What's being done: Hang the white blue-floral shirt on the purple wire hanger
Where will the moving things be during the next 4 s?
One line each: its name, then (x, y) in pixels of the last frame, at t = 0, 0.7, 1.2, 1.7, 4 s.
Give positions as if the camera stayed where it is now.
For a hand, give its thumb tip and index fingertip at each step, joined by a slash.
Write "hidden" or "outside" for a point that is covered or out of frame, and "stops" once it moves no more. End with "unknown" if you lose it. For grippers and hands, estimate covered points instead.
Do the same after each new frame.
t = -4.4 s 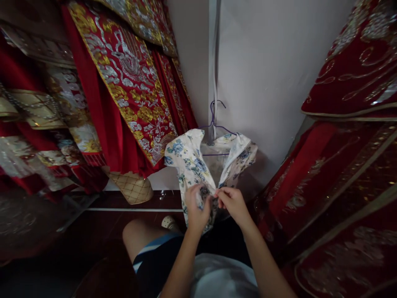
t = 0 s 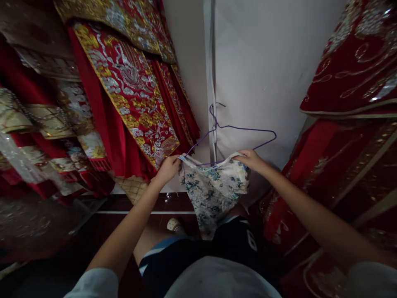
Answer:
white blue-floral shirt: (212, 189) (217, 182) (224, 172) (219, 173) (214, 175)
purple wire hanger: (222, 141) (219, 137) stops
left hand: (181, 158)/(186, 162) (188, 143)/(193, 138) (180, 148)/(182, 146) (180, 159)/(179, 156) (190, 181)/(205, 179)
right hand: (233, 158)/(232, 161) (254, 148)/(260, 133) unknown

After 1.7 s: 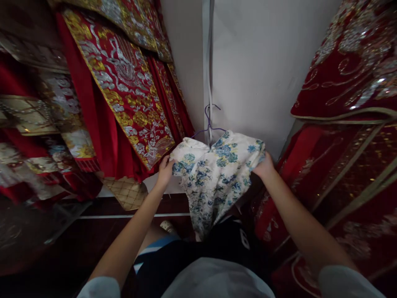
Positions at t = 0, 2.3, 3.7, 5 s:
left hand: (175, 160)/(173, 156) (185, 182)/(200, 180) (216, 198)/(217, 200) unknown
right hand: (255, 141)/(239, 144) (218, 186)/(218, 187) (212, 140)/(214, 149) (224, 177)/(223, 182)

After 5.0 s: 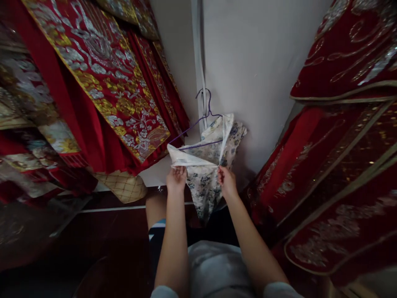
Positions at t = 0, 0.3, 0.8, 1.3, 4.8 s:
white blue-floral shirt: (208, 167) (216, 172) (210, 209) (204, 185) hidden
right hand: (219, 166)/(219, 172) (235, 169)/(234, 176) (201, 187)/(199, 188) (212, 143)/(211, 143) (247, 199)/(225, 205)

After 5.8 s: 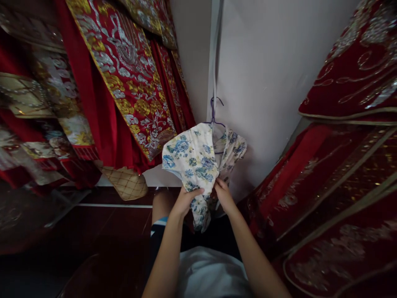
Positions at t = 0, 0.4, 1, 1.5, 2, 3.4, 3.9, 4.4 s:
white blue-floral shirt: (202, 167) (206, 168) (209, 165) (208, 173) (204, 169) (213, 196) (222, 202) (195, 187)
left hand: (204, 189)/(197, 176) (194, 189)/(192, 183) (216, 200)/(218, 202) (211, 135)/(214, 135) (205, 124)/(205, 131) (209, 170)/(211, 174) (206, 215)/(203, 213) (169, 176)/(168, 179)
right hand: (212, 181)/(209, 183) (207, 189)/(205, 194) (217, 133)/(214, 138) (218, 136)/(215, 142) (210, 147)/(207, 153) (218, 173)/(206, 179) (227, 179)/(228, 174) (217, 152)/(214, 154)

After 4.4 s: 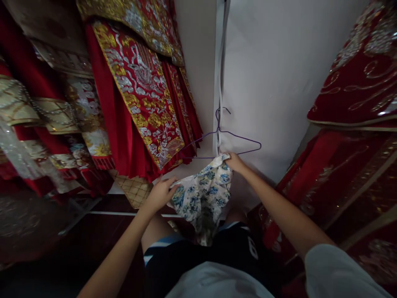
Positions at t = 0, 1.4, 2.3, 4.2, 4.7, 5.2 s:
white blue-floral shirt: (205, 195) (219, 183) (221, 176) (193, 210) (224, 170) (225, 181)
purple wire hanger: (219, 142) (224, 142) (222, 140) (199, 173) (246, 132) (226, 143)
left hand: (179, 184)/(178, 186) (191, 148)/(197, 142) (180, 163)/(176, 151) unknown
right hand: (225, 159)/(222, 161) (256, 147)/(257, 143) unknown

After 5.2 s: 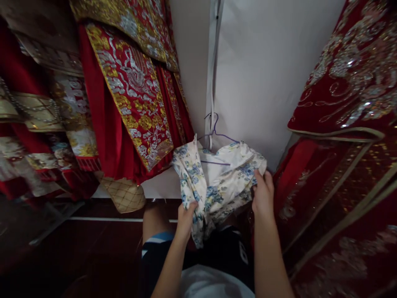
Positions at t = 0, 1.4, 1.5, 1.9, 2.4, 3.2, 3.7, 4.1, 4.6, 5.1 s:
white blue-floral shirt: (214, 184) (208, 178) (209, 178) (206, 176) (207, 177) (206, 176) (209, 182) (209, 181) (209, 179) (215, 204)
left hand: (198, 201)/(197, 198) (207, 204)/(204, 198) (211, 202)/(210, 201) (213, 207)/(211, 212) (213, 207)/(210, 212) (213, 209)/(211, 214) (208, 170)/(209, 163) (206, 139)/(207, 143) unknown
right hand: (254, 170)/(257, 166) (210, 197)/(212, 205) (209, 196)/(211, 204) (220, 165)/(220, 167) (210, 183)/(215, 191) (217, 158)/(218, 161) (219, 148)/(220, 152) (214, 157)/(216, 162) (220, 181)/(221, 186) (228, 183)/(224, 189)

